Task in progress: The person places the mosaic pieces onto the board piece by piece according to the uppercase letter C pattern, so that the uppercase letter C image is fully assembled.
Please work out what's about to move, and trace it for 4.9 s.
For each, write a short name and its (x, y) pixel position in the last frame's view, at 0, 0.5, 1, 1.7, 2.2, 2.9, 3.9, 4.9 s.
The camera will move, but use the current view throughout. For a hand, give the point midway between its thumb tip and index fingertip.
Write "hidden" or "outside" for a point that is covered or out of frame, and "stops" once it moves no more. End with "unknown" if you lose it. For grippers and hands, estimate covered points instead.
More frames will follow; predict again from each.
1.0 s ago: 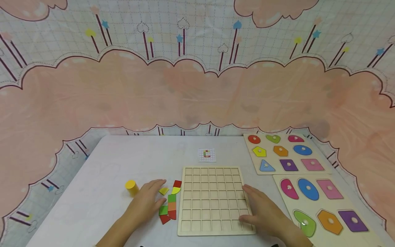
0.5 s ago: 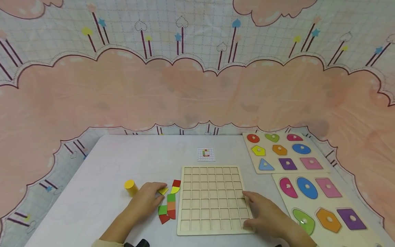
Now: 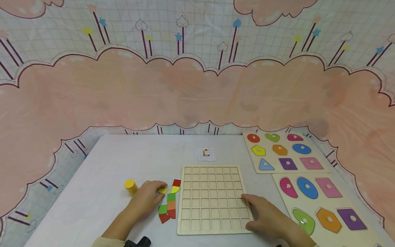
yellow quarter-circle tile: (164, 190) (167, 188) (184, 182) (197, 176) (202, 176) (204, 176) stops
left hand: (162, 191) (167, 187) (183, 183) (195, 177) (200, 175) (202, 176) (202, 176) (185, 176)

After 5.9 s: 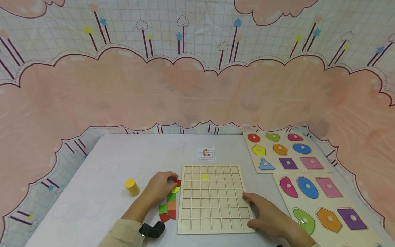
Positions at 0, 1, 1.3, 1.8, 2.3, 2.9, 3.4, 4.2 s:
red square tile: (178, 183) (176, 181) (176, 181) (176, 180) (182, 177) (197, 176) (209, 177) (213, 176)
left hand: (174, 182) (172, 180) (172, 180) (172, 180) (178, 175) (192, 174) (203, 175) (208, 175)

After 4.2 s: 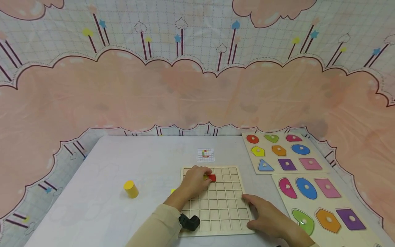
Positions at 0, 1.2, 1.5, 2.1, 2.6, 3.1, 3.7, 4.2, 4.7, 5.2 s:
yellow quarter-circle tile: (173, 191) hidden hidden hidden (176, 191) (174, 188) (174, 187) (175, 187) (178, 180) (202, 176)
left hand: (208, 177) (203, 176) (193, 175) (174, 185) (172, 188) (172, 187) (172, 186) (172, 187) (175, 178) (198, 174)

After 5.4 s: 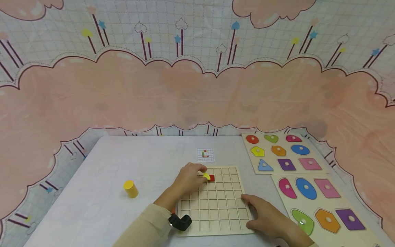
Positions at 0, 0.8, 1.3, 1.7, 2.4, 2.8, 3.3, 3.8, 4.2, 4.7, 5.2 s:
yellow quarter-circle tile: (207, 176) (218, 177) stops
green square tile: (171, 200) (171, 200) (171, 200) (171, 200) (171, 200) (171, 200) (171, 200) (171, 199) (170, 197) (171, 197) (175, 190)
left hand: (203, 174) (213, 175) (215, 176) (214, 176) (190, 170) (177, 177) (168, 192) (167, 195) (167, 195) (166, 195) (170, 188)

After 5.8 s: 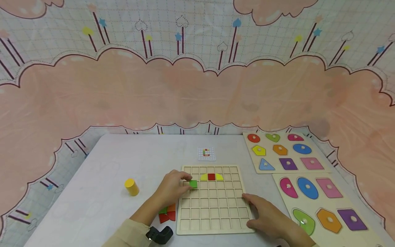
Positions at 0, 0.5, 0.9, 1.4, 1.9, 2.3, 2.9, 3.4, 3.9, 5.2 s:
green square tile: (193, 184) (201, 184) stops
left hand: (188, 183) (196, 182) (198, 183) (198, 183) (199, 183) (197, 183) (175, 190) (162, 200) (158, 207) (156, 209)

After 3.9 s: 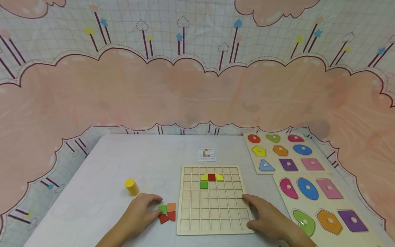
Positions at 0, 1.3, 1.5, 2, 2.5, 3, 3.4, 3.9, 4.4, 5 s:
green square tile: (162, 209) (161, 209) (160, 204) (172, 198) (185, 194) (196, 194) (200, 194) (203, 193) stops
left hand: (159, 207) (156, 209) (155, 204) (166, 197) (178, 194) (190, 192) (195, 193) (197, 192) stops

